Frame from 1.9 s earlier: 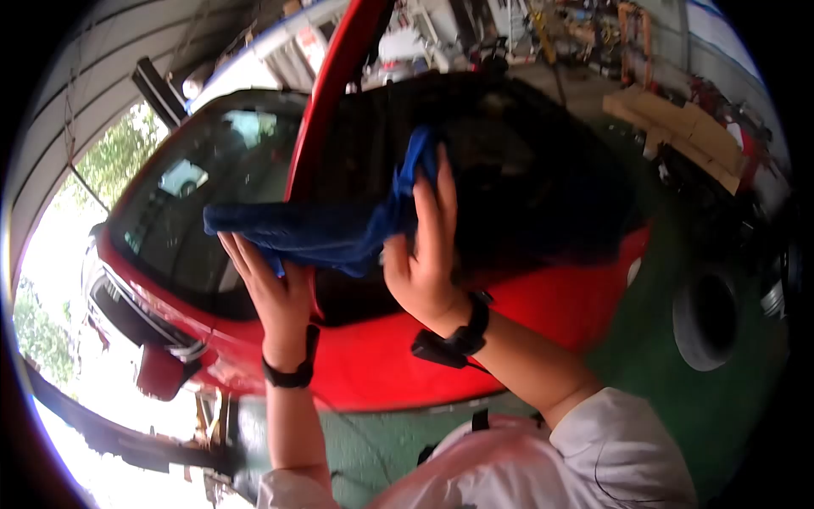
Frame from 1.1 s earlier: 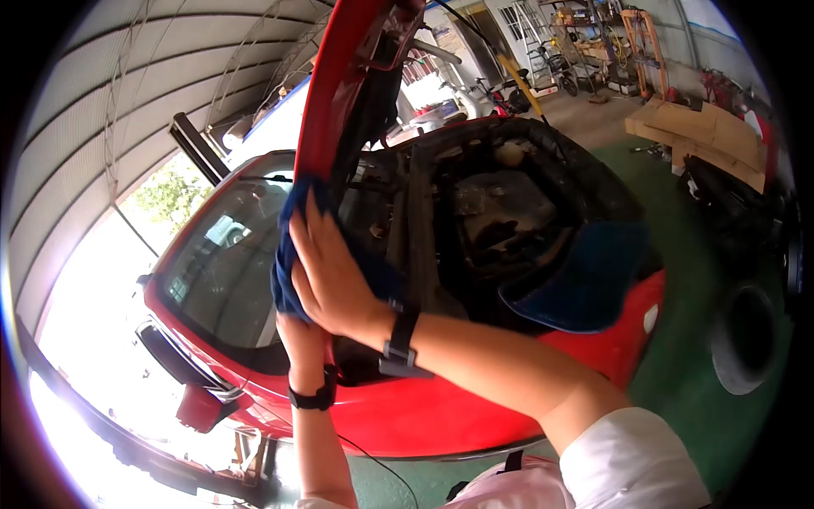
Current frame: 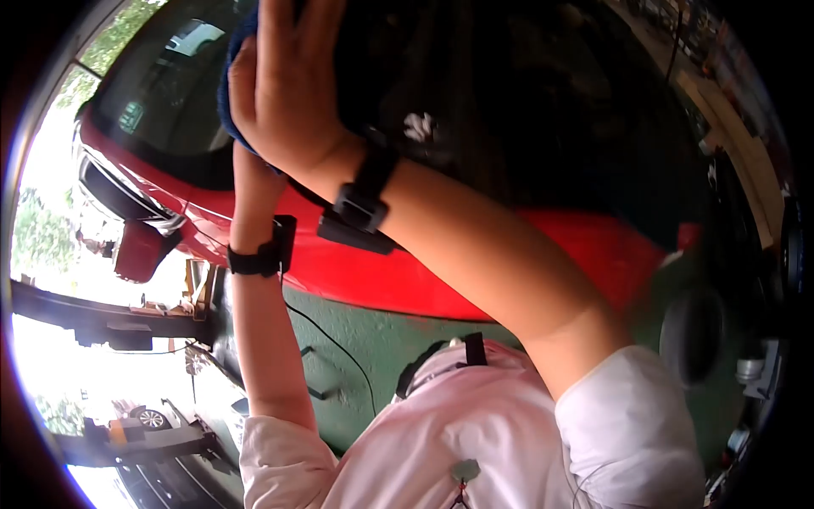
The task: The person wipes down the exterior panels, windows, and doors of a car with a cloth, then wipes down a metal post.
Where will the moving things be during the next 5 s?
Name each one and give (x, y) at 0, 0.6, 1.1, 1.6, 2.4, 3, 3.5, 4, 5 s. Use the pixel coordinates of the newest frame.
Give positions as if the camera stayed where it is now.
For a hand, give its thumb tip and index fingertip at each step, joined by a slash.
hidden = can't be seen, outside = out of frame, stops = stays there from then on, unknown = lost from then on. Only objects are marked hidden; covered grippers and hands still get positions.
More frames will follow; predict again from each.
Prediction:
blue microfiber cloth: (242, 83) (255, 171) (218, 77) (262, 114) outside outside (269, 88) (303, 162) (328, 247)
left hand: (285, 99)/(286, 67) (284, 155)/(276, 116) (287, 100)/(277, 57) unknown
right hand: (248, 48)/outside (263, 187)/(257, 143) (271, 29)/outside (259, 135)/(307, 76) outside outside (261, 154)/(265, 101) (322, 199)/(320, 160) (303, 239)/(284, 206)

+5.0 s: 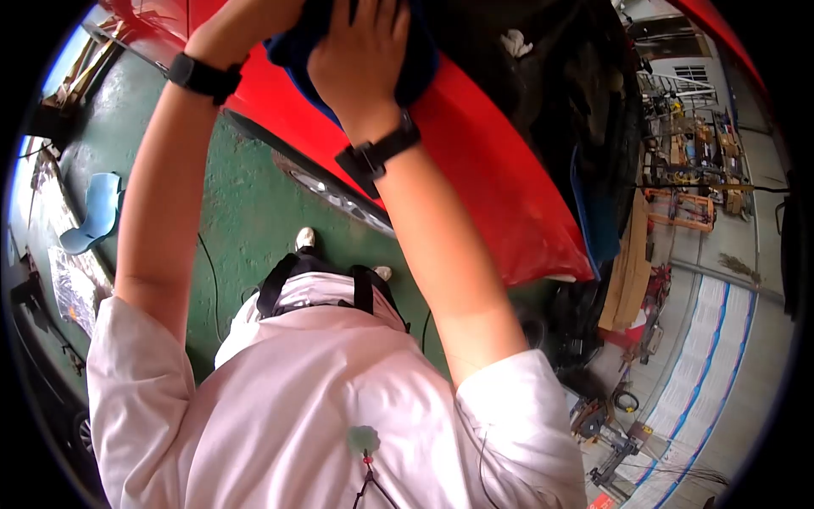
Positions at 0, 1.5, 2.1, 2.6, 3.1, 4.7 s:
blue microfiber cloth: (350, 57) (525, 258) (444, 201) (369, 116) (329, 93) hidden
left hand: outside (516, 262)/(548, 249) (418, 199)/(436, 163) (335, 125)/(339, 82) (298, 91)/(304, 60) unknown
right hand: (329, 27)/outside (510, 270)/(548, 256) (460, 216)/(481, 184) (391, 122)/(420, 83) (355, 91)/(400, 60) unknown

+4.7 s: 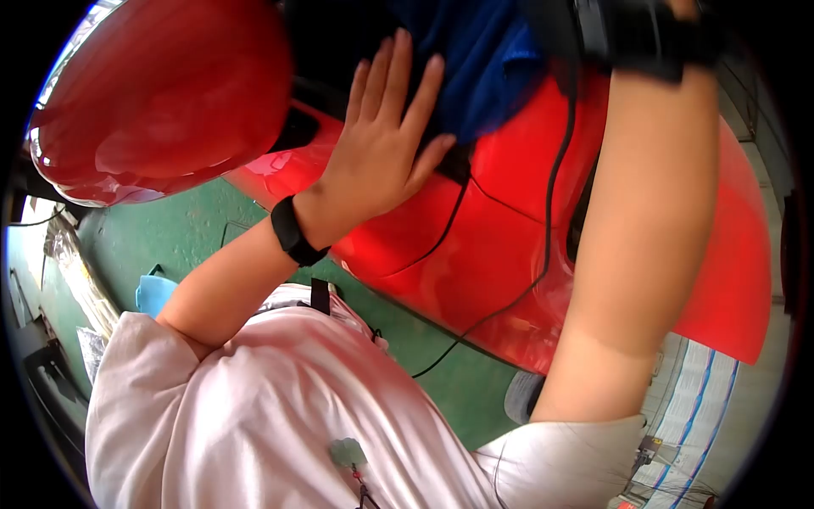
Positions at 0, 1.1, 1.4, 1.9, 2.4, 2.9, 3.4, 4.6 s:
blue microfiber cloth: (477, 64) (436, 248) (425, 173) (362, 178) (482, 252) (482, 306) (389, 273) (362, 255)
left hand: (449, 137)/(435, 58) (342, 228)/(346, 219) (345, 175)/(351, 144) (293, 204)/(302, 181) (436, 255)/(450, 225) (449, 301)/(477, 295) (322, 245)/(325, 238) (331, 252)/(341, 232)

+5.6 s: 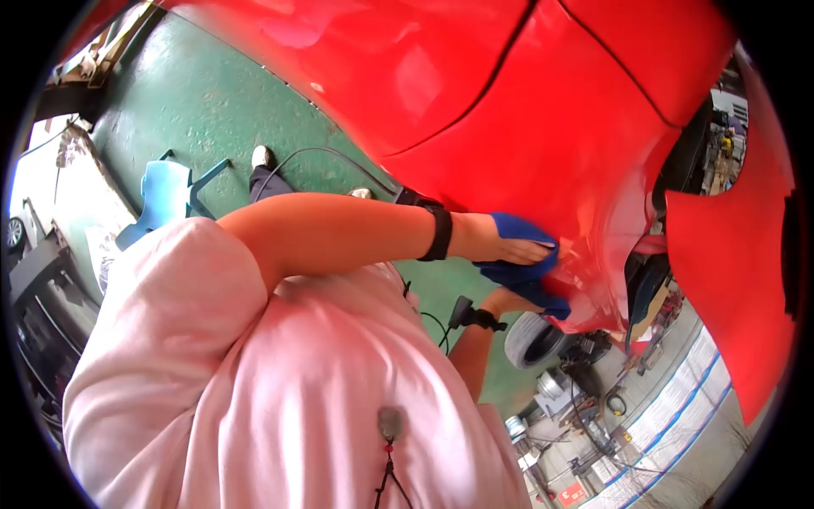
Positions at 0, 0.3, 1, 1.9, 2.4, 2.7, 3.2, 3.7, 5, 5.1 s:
blue microfiber cloth: (524, 265) (438, 204) (215, 12) (352, 117) (393, 157) (512, 212) (503, 244) (341, 119) hidden hidden
left hand: (501, 250)/(538, 261) (393, 181)/(426, 177) (199, 10)/outside (335, 125)/(331, 115) (351, 137)/(330, 102) (466, 212)/(520, 205) (459, 227)/(494, 236) (283, 92)/(307, 79) unknown
right hand: (543, 269)/(568, 284) (456, 232)/(497, 237) (237, 32)/(209, 7) (360, 144)/(355, 132) (438, 196)/(457, 179) (541, 257)/(577, 265) (519, 254)/(534, 267) (380, 143)/(422, 133) unknown

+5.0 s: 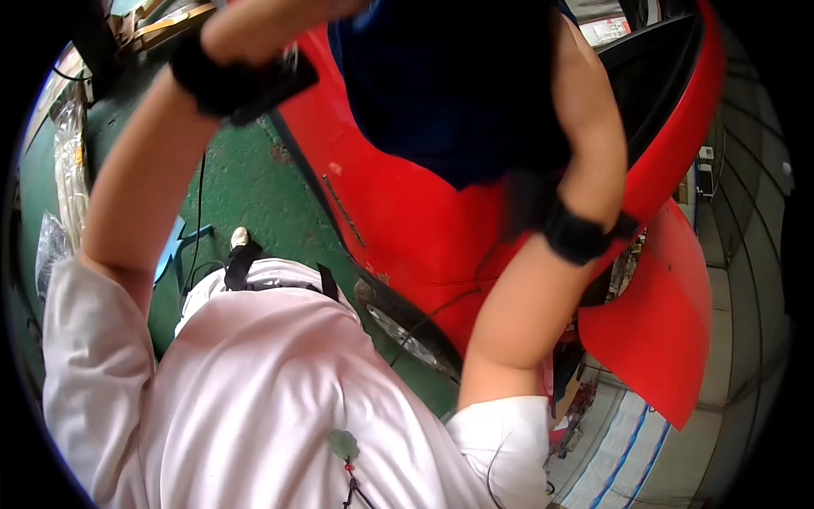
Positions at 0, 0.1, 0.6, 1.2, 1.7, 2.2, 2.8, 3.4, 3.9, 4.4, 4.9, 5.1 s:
blue microfiber cloth: (448, 89) (465, 96) (438, 165) (495, 137) (439, 193) (505, 201) (603, 146) (482, 231) (369, 137) (364, 34) outside outside
left hand: outside outside (418, 168)/(451, 136) (553, 13)/outside (401, 165)/(420, 145) (455, 185)/(466, 163) (532, 201)/(525, 171) (409, 228)/(429, 195) (356, 99)/(366, 71) outside outside outside
right hand: (546, 9)/(513, 4) (576, 68)/(568, 70) (440, 164)/(502, 138) (542, 86)/(569, 37) (428, 153)/(480, 130) (512, 195)/(570, 184) (621, 68)/(657, 54) (497, 218)/(529, 197) (377, 139)/(399, 123) (367, 26)/(413, 10) outside outside

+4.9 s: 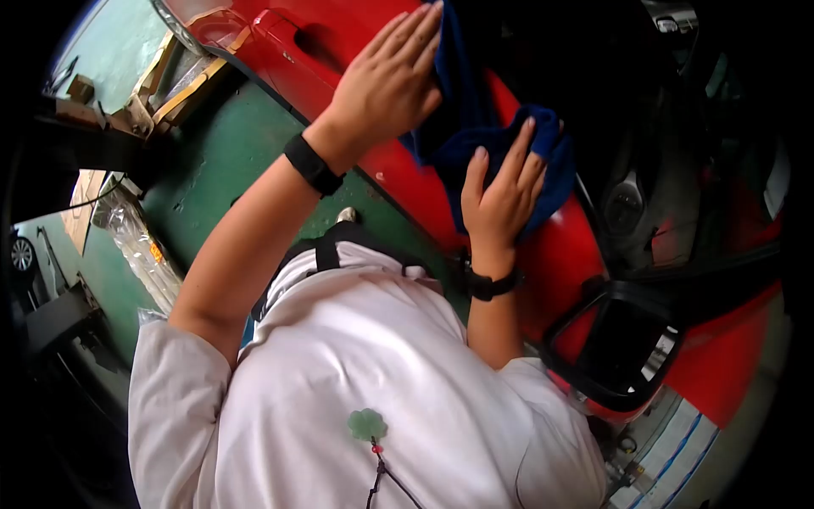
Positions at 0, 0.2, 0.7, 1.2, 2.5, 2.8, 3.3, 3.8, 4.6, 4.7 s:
blue microfiber cloth: (483, 134) (463, 98) outside (341, 25) (392, 171) (333, 117) (287, 85) (282, 47) (407, 82) (435, 99)
left hand: (434, 81)/(439, 22) (408, 40)/outside outside (309, 16)/outside (342, 142)/(358, 127) (302, 95)/(306, 74) (269, 79)/(262, 47) (281, 52)/(288, 24) (394, 167)/(408, 149) (400, 176)/(421, 152)
right hand: (479, 146)/(532, 116) (462, 104)/(523, 74) outside (329, 61)/(335, 25) (398, 188)/(413, 166) (342, 140)/(336, 108) (305, 100)/(309, 72) (289, 66)/(283, 38) (388, 71)/(401, 36) (426, 88)/(446, 59)

